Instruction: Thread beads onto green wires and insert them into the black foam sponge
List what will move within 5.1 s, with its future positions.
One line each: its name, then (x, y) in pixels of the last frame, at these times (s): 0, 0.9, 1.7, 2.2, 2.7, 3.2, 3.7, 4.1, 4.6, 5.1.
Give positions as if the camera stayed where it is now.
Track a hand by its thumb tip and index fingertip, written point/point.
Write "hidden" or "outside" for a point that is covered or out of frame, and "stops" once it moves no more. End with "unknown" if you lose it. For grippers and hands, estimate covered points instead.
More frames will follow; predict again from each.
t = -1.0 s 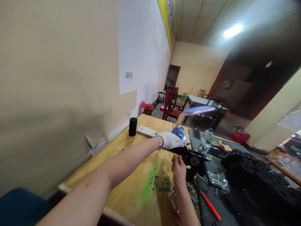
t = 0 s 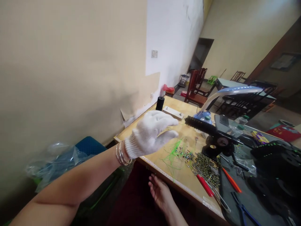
thin green wire: hidden hidden (188, 192) (182, 178) (181, 173) (182, 169) (185, 171) (187, 170) (202, 154) (210, 133)
small bead: hidden hidden hidden hidden (188, 161) (189, 168) (186, 171) (188, 169) hidden hidden
left hand: (178, 134)/(179, 125) (148, 157)/(154, 154) (187, 195)/(193, 199) (179, 177)/(181, 182) (179, 173)/(180, 177) (180, 169)/(180, 174) (182, 170)/(183, 174) (183, 170)/(184, 173) (197, 159)/(199, 163) (210, 135)/(210, 140)

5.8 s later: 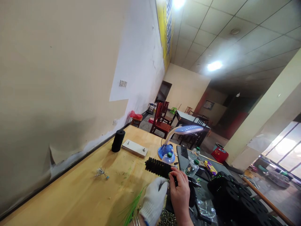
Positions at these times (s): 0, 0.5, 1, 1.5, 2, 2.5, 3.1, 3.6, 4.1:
left hand: (167, 182)/(169, 183) (166, 180)/(169, 184) (166, 180)/(167, 186) (165, 180)/(166, 186) (166, 179)/(166, 186) (162, 195)/(163, 186) (122, 221)/(127, 208) outside outside
right hand: (171, 175)/(170, 175) (170, 173)/(169, 174) (171, 171)/(169, 172) (170, 170)/(170, 173) (170, 170)/(170, 172) (169, 179)/(169, 172) (168, 186)/(170, 173) outside outside

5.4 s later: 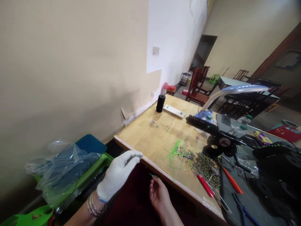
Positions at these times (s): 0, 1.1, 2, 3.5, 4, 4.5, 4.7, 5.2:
thin green wire: (152, 176) (180, 175) (183, 169) (215, 133) (212, 131) (211, 129) (211, 129) (209, 128)
left hand: (138, 158)/(142, 156) (176, 174)/(178, 177) (181, 168)/(180, 174) (216, 137)/(215, 142) (214, 136)/(213, 140) (216, 133)/(213, 138) (216, 132)/(213, 138) (210, 135)/(211, 139)
right hand: (152, 176)/(154, 178) (190, 173)/(187, 171) (185, 169)/(183, 173) (217, 131)/(214, 133) (215, 129)/(213, 131) (214, 128)/(212, 129) (213, 127)/(211, 129) (214, 126)/(214, 128)

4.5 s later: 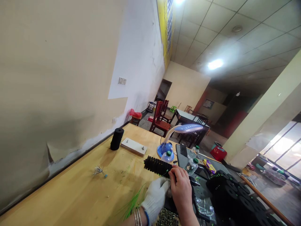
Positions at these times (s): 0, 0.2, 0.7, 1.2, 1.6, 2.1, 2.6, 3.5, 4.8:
left hand: (174, 179)/(172, 186) (173, 178)/(172, 185) (170, 180)/(170, 185) (170, 180)/(170, 185) (171, 179)/(171, 186) (166, 190)/(165, 183) (147, 223)/(150, 211) outside outside
right hand: (172, 172)/(170, 173) (171, 170)/(169, 172) (172, 168)/(172, 171) (172, 168)/(172, 171) (172, 167)/(172, 170) (171, 176)/(172, 170) (171, 180)/(172, 172) outside outside

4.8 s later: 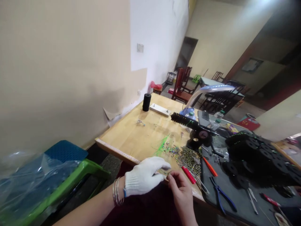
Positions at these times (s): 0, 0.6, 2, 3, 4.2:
thin green wire: (165, 175) (173, 174) (168, 161) (174, 161) (197, 127)
left hand: (163, 174)/(172, 167) (169, 172)/(171, 174) (167, 161)/(167, 164) (171, 162)/(173, 164) (197, 131)/(198, 134)
right hand: (169, 174)/(168, 177) (176, 169)/(175, 173) (180, 157)/(178, 159) (177, 160)/(175, 163) (200, 123)/(197, 125)

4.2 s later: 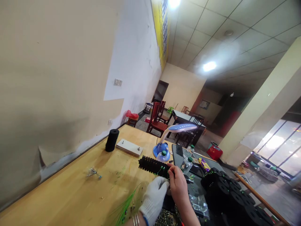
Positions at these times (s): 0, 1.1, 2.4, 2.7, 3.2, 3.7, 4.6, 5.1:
black ridged foam roller: (154, 166) (154, 166) (154, 166) (154, 166) (155, 169) (155, 172) (143, 178) (143, 178)
thin green wire: (168, 176) (166, 173) (162, 169) (161, 170) hidden hidden hidden hidden
left hand: (168, 182)/(169, 187) (168, 178)/(169, 182) (167, 178)/(167, 184) (167, 179)/(168, 184) (153, 207)/(156, 194) outside/(96, 224) outside outside
right hand: (171, 171)/(168, 173) (168, 166)/(167, 169) (167, 167)/(167, 167) (168, 175)/(167, 168) (167, 175)/(167, 168) (163, 182)/(166, 171) outside outside

